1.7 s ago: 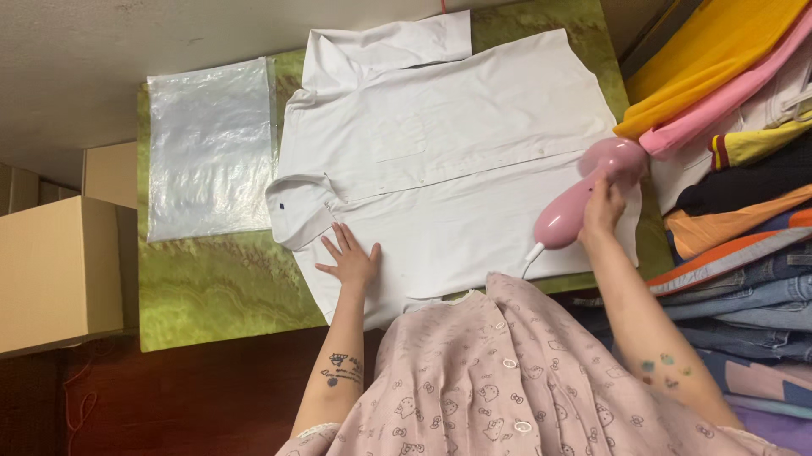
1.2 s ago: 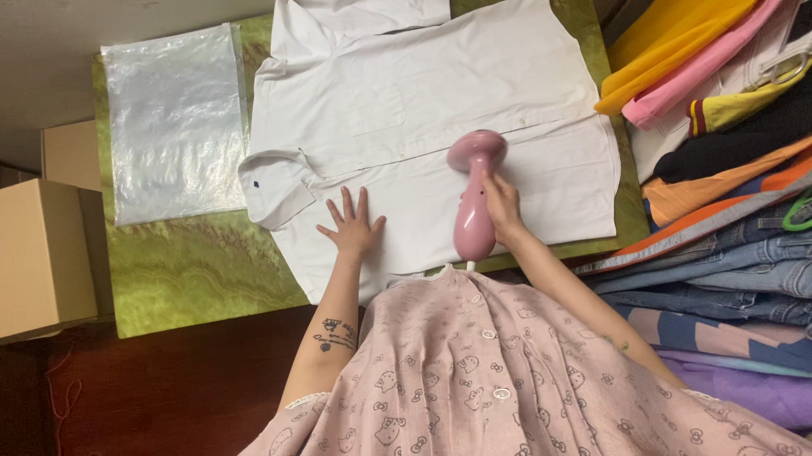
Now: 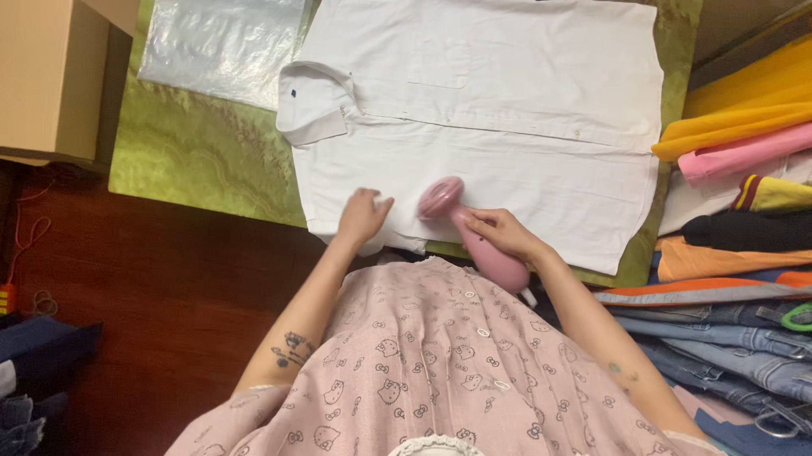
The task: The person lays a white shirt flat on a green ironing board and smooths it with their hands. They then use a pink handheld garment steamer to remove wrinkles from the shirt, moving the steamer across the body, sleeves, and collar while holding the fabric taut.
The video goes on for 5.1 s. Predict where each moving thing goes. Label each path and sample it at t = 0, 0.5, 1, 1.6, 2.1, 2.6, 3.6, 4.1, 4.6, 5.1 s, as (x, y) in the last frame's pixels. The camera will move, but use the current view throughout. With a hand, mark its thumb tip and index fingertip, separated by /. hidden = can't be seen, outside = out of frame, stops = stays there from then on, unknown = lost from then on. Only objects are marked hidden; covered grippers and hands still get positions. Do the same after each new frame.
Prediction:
pink handheld garment steamer: (472, 233) (428, 221) (368, 205) (452, 213) (450, 197) (389, 154) (366, 186) (397, 217) (385, 225) (387, 222)
left hand: (394, 199)/(379, 194) (476, 215)/(442, 215) (398, 204)/(368, 210) (497, 227)/(441, 218) (489, 202)/(449, 201) (422, 158)/(390, 160) (397, 188)/(368, 190) (427, 216)/(395, 214) (416, 222)/(385, 225) (418, 218)/(386, 219)
right hand: (461, 228)/(453, 219) (427, 194)/(412, 201) (462, 207)/(462, 178) (492, 210)/(489, 181) (497, 210)/(497, 179) (498, 210)/(497, 181) (485, 224)/(491, 184) (481, 207)/(480, 180) (471, 213)/(469, 184) (469, 213)/(468, 182)

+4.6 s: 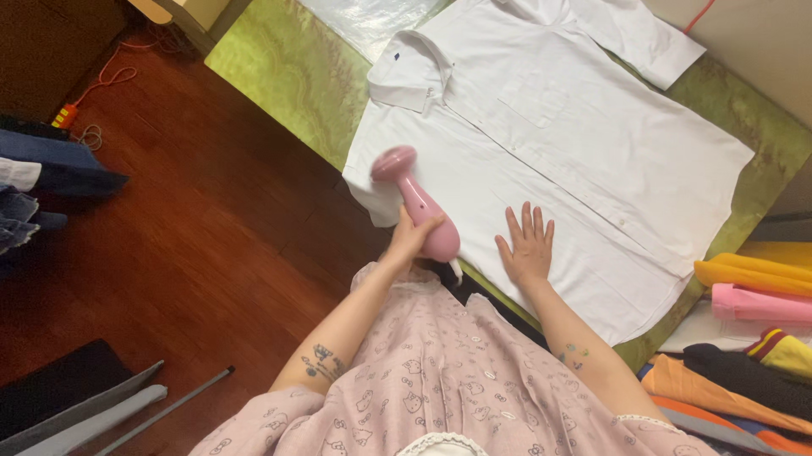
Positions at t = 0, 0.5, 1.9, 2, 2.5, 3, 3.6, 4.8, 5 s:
pink handheld garment steamer: (417, 201) (421, 198) (480, 232) (480, 221) (443, 157) (431, 222) (412, 181) (409, 163) (445, 214)
left hand: (447, 211)/(417, 203) (451, 207)/(421, 198) (510, 251)/(479, 233) (507, 239)/(477, 223) (470, 168)/(441, 162) (463, 231)/(431, 225) (446, 191)/(406, 182) (436, 168)/(408, 166) (472, 227)/(444, 219)
right hand: (496, 237)/(507, 210) (495, 235)/(507, 208) (514, 233)/(521, 206) stops

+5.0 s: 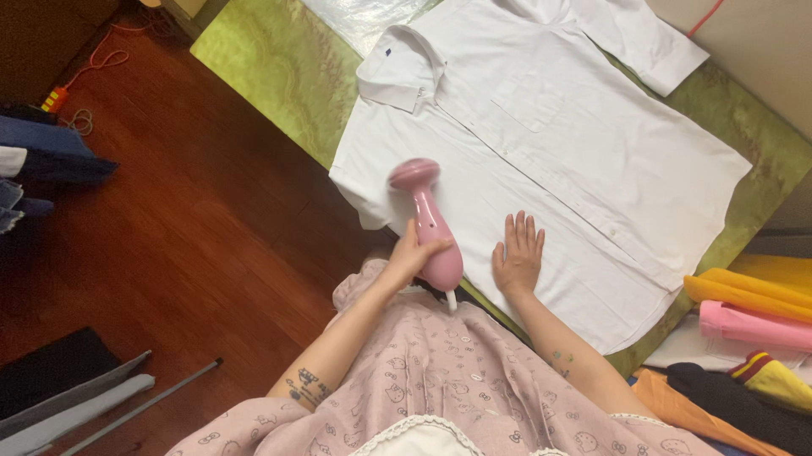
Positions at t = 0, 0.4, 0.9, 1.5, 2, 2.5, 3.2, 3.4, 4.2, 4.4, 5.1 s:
pink handheld garment steamer: (430, 222) (432, 178) (414, 204) (387, 171) (403, 210) (380, 186) (391, 183) (409, 207) (520, 313) (550, 343) (457, 248)
left hand: (456, 237)/(430, 225) (460, 197)/(429, 181) (441, 211)/(414, 201) (414, 179)/(385, 169) (435, 231)/(410, 218) (403, 199)/(381, 194) (371, 218)/(395, 174) (398, 184)/(397, 196) (427, 172)/(438, 128) (427, 172)/(438, 127) (428, 193)/(432, 145)
right hand: (500, 244)/(508, 216) (502, 245)/(510, 217) (501, 245)/(509, 216) (501, 245)/(510, 218) (501, 244)/(509, 216) (502, 242)/(509, 214) (384, 182)/(391, 189) (407, 196)/(403, 213) (532, 314)/(517, 308) (570, 345)/(553, 341) (465, 248)/(449, 248)

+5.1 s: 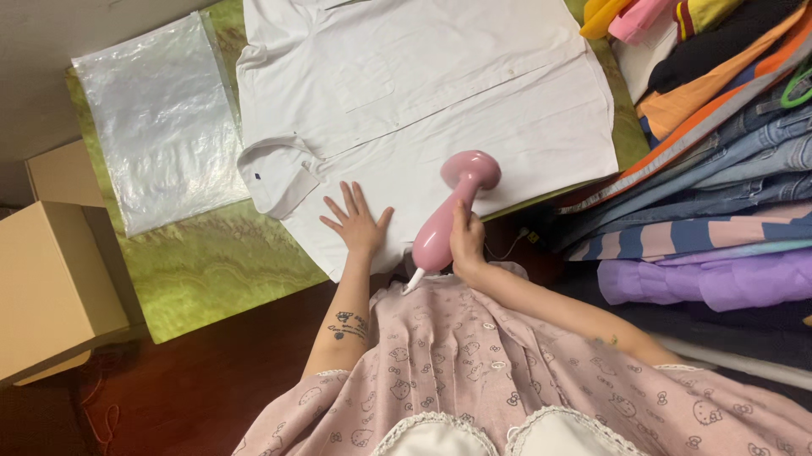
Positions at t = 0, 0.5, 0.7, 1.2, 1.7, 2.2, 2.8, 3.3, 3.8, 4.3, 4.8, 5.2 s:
pink handheld garment steamer: (454, 210) (575, 168) (601, 163) (461, 201) (560, 151) (483, 185) (511, 147) (530, 135) (496, 147) (586, 117) (441, 177) (529, 106)
left hand: (392, 209)/(354, 184) (374, 211)/(335, 192) (373, 212)/(335, 192) (381, 200)/(349, 171) (383, 200)/(349, 172) (383, 199)/(348, 173) (379, 198)/(346, 172) (381, 199)/(349, 174) (383, 199)/(349, 173) (381, 200)/(345, 171) (385, 143)/(363, 118) (384, 142)/(359, 115)
right hand: (458, 203)/(450, 217) (583, 161)/(571, 171) (611, 150)/(600, 158) (468, 196)/(460, 212) (568, 141)/(554, 152) (491, 178)/(486, 195) (517, 139)/(509, 148) (538, 123)/(529, 140) (504, 144)/(493, 162) (597, 104)/(585, 116) (446, 175)/(442, 189) (539, 98)/(528, 120)

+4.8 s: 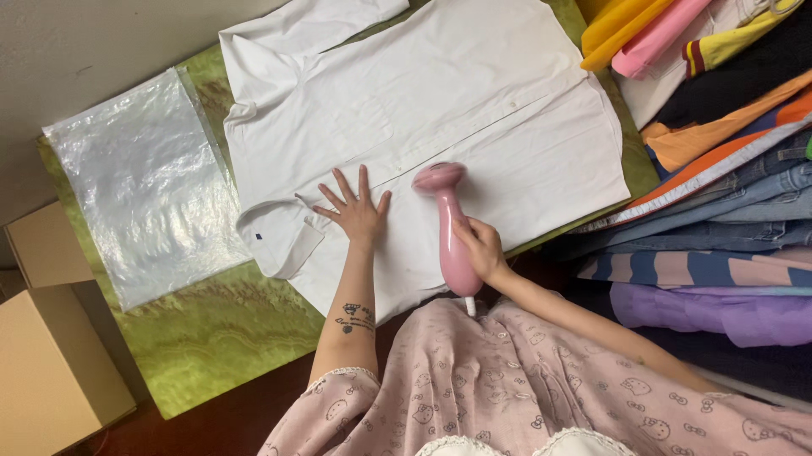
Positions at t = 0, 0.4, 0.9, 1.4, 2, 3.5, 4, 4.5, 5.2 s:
pink handheld garment steamer: (452, 227) (539, 150) (546, 175) (431, 257) (603, 192) (569, 235) (537, 244) (607, 215) (587, 206)
left hand: (389, 192)/(363, 167) (387, 190)/(359, 164) (391, 207)/(363, 186) (365, 236)/(338, 218) (367, 238)/(338, 219) (410, 287)/(357, 269) (389, 268)/(345, 250) (384, 273)/(339, 256) (385, 274)/(340, 257)
right hand: (457, 225)/(454, 238) (550, 142)/(539, 163) (563, 166)/(546, 173) (436, 251)/(433, 257) (624, 182)/(603, 185) (586, 230)/(571, 244) (549, 238)/(537, 257) (623, 211)/(601, 219) (603, 196)/(595, 212)

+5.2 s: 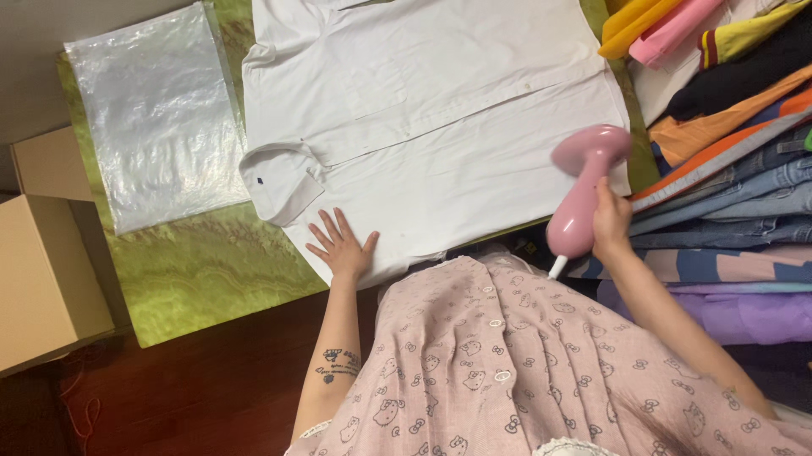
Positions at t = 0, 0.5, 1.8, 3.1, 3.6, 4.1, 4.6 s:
pink handheld garment steamer: (585, 189) (589, 177) (573, 152) (541, 144) (625, 152) (459, 206) (579, 129)
left hand: (378, 233)/(336, 211) (379, 233)/(336, 212) (383, 198)/(352, 170) (375, 212)/(345, 178) (373, 215)/(343, 176) (371, 213)/(345, 176) (367, 210)/(344, 178)
right hand: (602, 179)/(591, 195) (606, 165)/(591, 184) (591, 141)/(573, 161) (556, 135)/(544, 157) (648, 143)/(627, 154) (467, 198)/(462, 216) (595, 118)/(575, 134)

